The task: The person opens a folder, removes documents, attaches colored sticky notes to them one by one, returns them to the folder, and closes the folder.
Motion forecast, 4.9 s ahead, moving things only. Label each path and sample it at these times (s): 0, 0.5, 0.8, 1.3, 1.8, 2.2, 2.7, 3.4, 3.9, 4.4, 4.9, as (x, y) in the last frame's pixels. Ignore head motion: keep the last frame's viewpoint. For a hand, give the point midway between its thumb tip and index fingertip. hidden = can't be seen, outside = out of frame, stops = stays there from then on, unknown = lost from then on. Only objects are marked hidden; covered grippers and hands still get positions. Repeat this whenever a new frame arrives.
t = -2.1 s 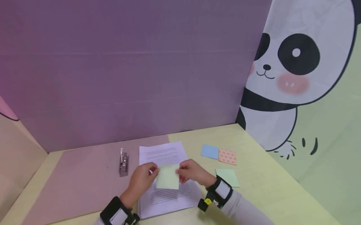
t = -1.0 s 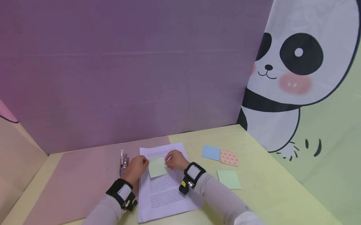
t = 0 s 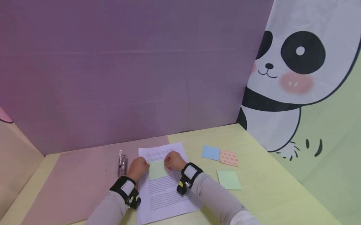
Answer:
right hand: (166, 164) (167, 166) (166, 165) (160, 162) (156, 163) (161, 161) (166, 160) (168, 160) (181, 157) (199, 150) (211, 151)

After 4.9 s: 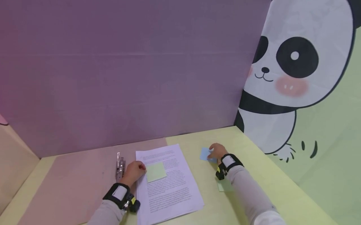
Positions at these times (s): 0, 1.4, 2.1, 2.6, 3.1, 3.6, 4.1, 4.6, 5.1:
blue sticky note pad: (206, 154) (205, 153) (194, 157) (180, 167) (171, 177) (168, 184) (166, 184) (165, 180) (166, 178)
left hand: (146, 170) (146, 171) (150, 169) (157, 165) (166, 166) (167, 170) (164, 170) (163, 167) (162, 166)
right hand: (210, 153) (205, 152) (193, 156) (180, 164) (170, 173) (165, 177) (169, 171) (173, 171) (173, 173)

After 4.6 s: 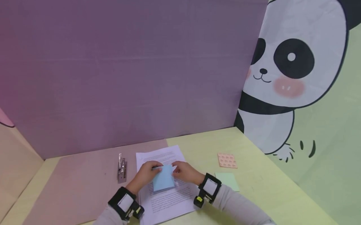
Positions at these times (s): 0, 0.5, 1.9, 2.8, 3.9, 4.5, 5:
blue sticky note pad: (164, 178) (164, 176) (164, 176) (166, 174) (173, 170) stops
left hand: (164, 167) (162, 166) (167, 169) (163, 169) (153, 168) stops
right hand: (173, 171) (173, 173) (168, 173) (167, 171) (180, 168) (182, 168) (183, 168)

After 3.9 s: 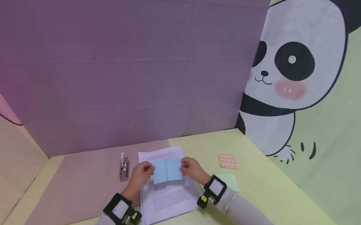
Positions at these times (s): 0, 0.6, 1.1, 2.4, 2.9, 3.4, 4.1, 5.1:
blue sticky note pad: (174, 169) (177, 169) (177, 170) (196, 162) (205, 161) (213, 165) (215, 176) (217, 174)
blue sticky note: (160, 172) (160, 172) (160, 172) (142, 171) (144, 171) (144, 171) (145, 172) (152, 168)
left hand: (155, 167) (154, 167) (153, 167) (135, 168) (137, 168) (138, 169) (140, 170) (147, 165)
right hand: (181, 168) (183, 167) (184, 167) (205, 162) (215, 162) (222, 166) (226, 170) (208, 165)

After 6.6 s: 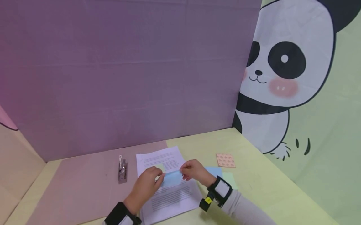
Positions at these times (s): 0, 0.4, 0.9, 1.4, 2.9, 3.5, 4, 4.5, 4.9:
blue sticky note: (172, 179) (171, 182) (172, 182) (172, 183) (171, 185) (171, 186) (171, 186) (171, 188) (171, 189)
left hand: (165, 175) (163, 179) (162, 183) (162, 182) (163, 180) (162, 179) (162, 179) stops
right hand: (180, 171) (180, 172) (179, 176) (179, 176) (175, 177) (176, 178) (175, 178) (173, 181) (171, 180)

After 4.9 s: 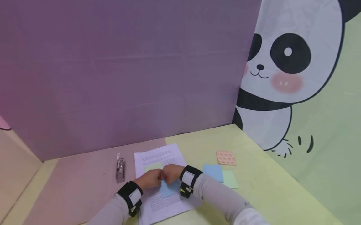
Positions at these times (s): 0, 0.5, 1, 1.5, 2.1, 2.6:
right hand: (170, 179) (171, 180) (175, 177) (178, 174) (177, 177) (177, 178)

